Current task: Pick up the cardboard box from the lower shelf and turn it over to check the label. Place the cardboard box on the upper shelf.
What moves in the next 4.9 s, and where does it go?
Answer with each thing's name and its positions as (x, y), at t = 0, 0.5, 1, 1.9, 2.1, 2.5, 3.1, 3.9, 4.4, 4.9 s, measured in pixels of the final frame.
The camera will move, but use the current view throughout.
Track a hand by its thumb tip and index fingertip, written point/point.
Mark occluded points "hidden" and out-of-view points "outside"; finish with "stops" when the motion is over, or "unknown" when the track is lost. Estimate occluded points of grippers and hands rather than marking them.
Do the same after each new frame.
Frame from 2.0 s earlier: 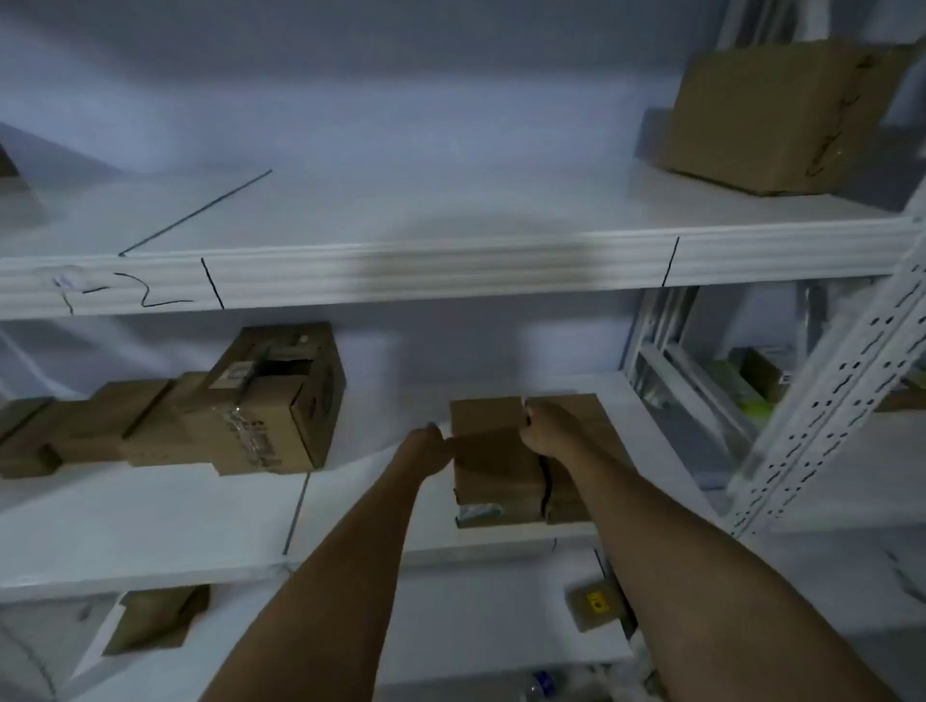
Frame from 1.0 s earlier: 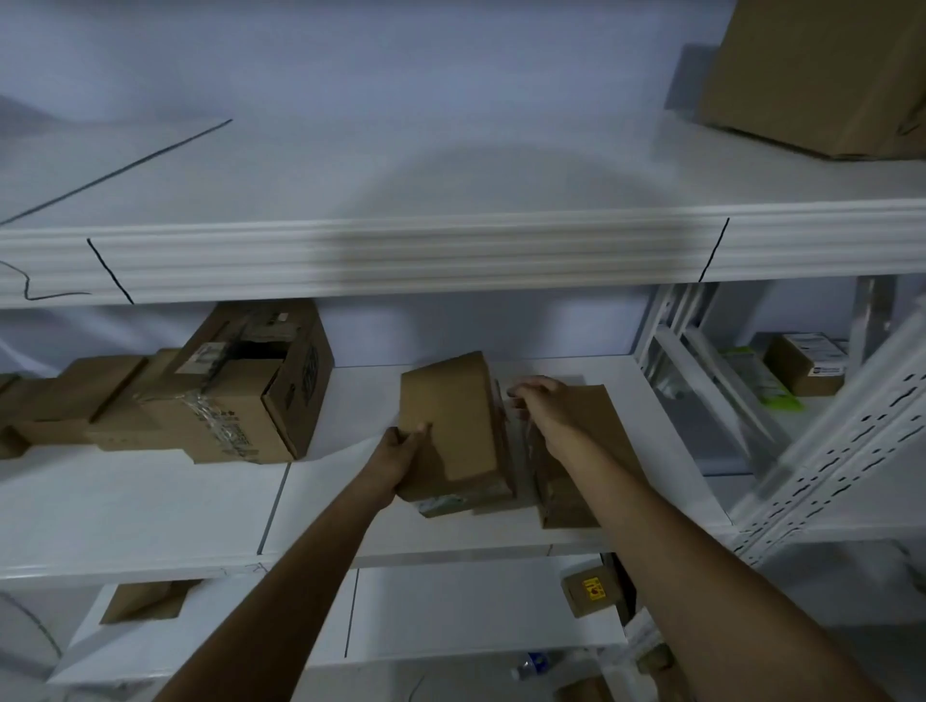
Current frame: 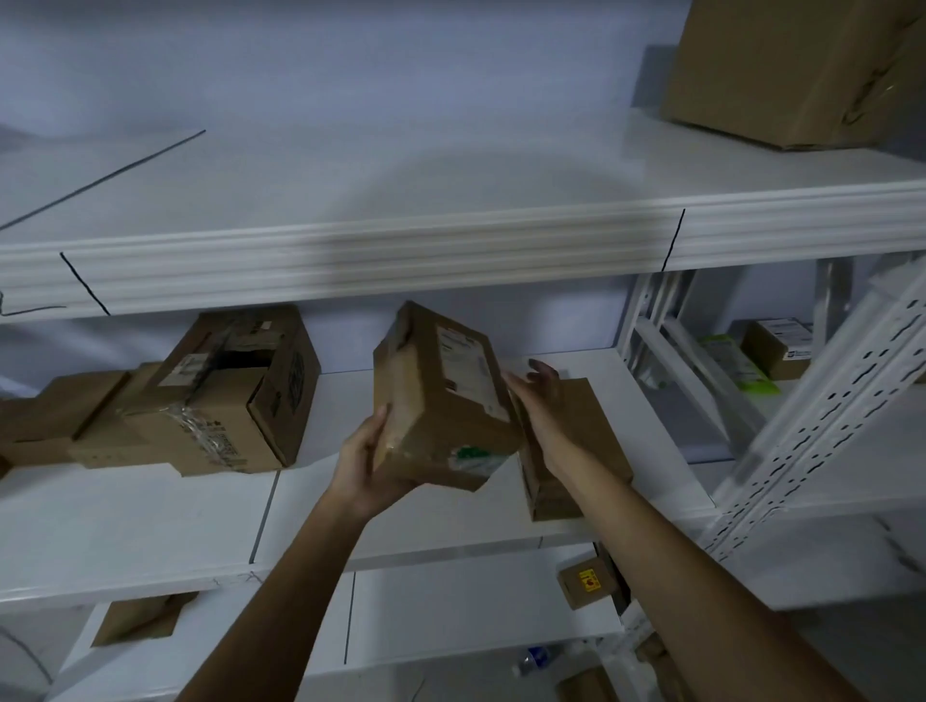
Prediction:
cardboard box with shipping label and green tape: (443, 397) (455, 405) (451, 403) (420, 445) (353, 476) outside outside outside outside outside
left hand: (394, 407)/(430, 407) (426, 410)/(431, 411) (434, 421)/(425, 405) (382, 446)/(376, 433) (302, 486)/(307, 462) outside outside outside outside outside
right hand: (503, 372)/(514, 368) (473, 409)/(491, 381) (485, 394)/(494, 379) (451, 426)/(463, 391) (376, 456)/(400, 408) outside/(43, 532) outside outside outside outside

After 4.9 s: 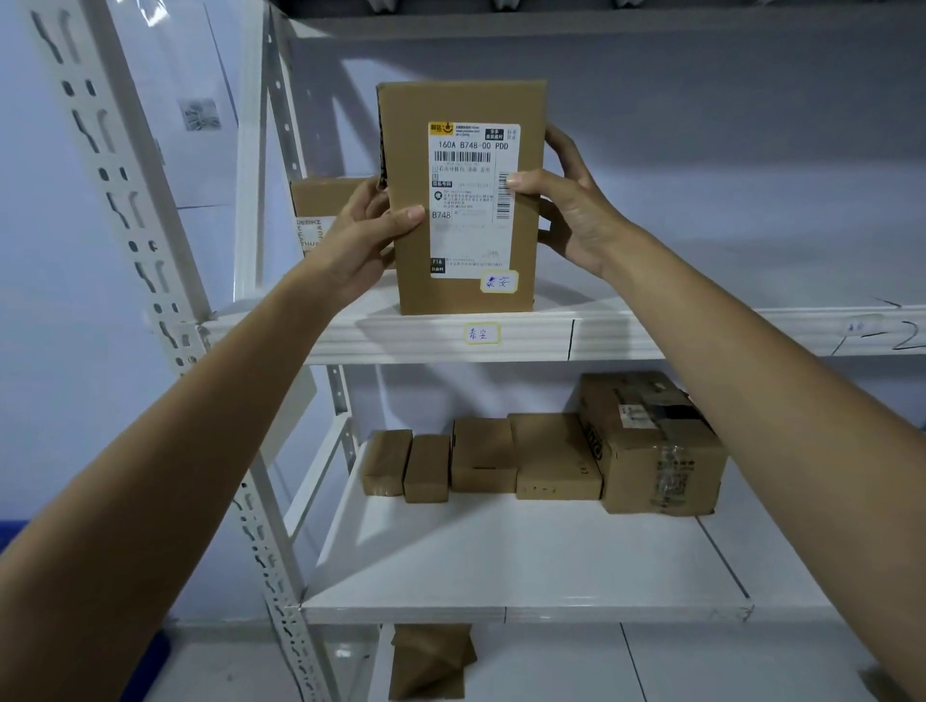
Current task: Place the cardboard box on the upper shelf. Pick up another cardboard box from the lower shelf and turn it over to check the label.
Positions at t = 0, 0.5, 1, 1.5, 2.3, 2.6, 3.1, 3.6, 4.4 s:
left hand: (421, 222)/(414, 185) (415, 232)/(409, 194) (443, 408)/(437, 371) (707, 508)/(678, 476) outside outside outside outside outside
right hand: (504, 185)/(524, 135) (504, 188)/(526, 146) (631, 355)/(640, 331) (778, 518)/(796, 488) outside outside outside outside outside

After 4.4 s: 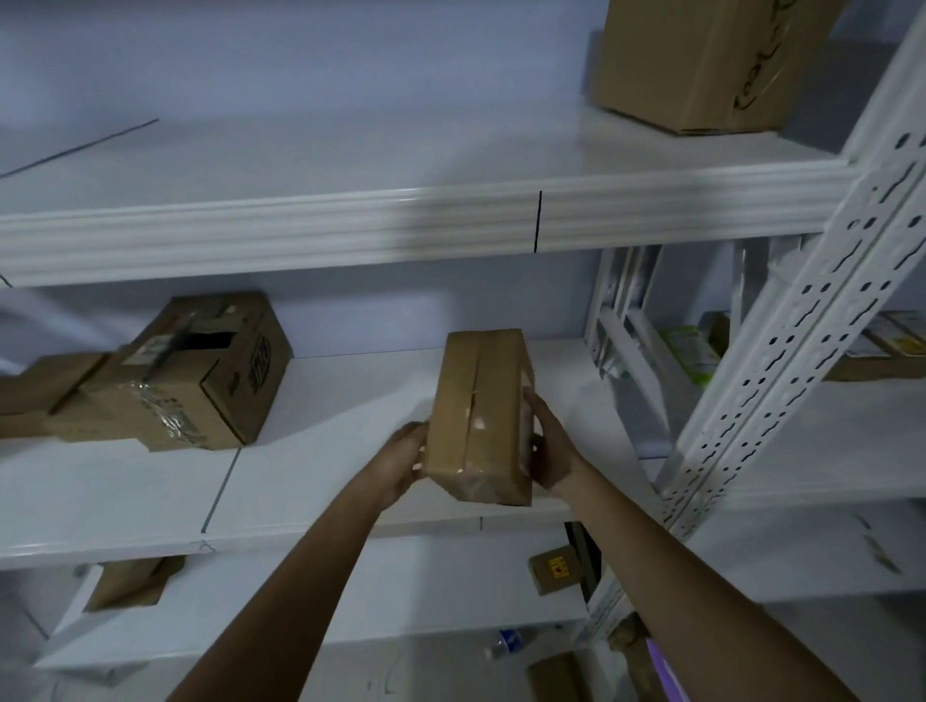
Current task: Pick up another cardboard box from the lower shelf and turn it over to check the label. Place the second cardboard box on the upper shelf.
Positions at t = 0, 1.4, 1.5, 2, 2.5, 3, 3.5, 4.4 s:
brown cardboard box with shipping label: (482, 415) (471, 421) (471, 420) (424, 441) outside outside outside outside
left hand: (433, 416)/(450, 430) (434, 433)/(447, 424) (434, 434)/(447, 425) (377, 462)/(394, 440) outside outside outside outside
right hand: (517, 388)/(496, 409) (502, 409)/(512, 385) (503, 410)/(512, 385) (460, 433)/(478, 389) outside/(65, 457) outside outside outside

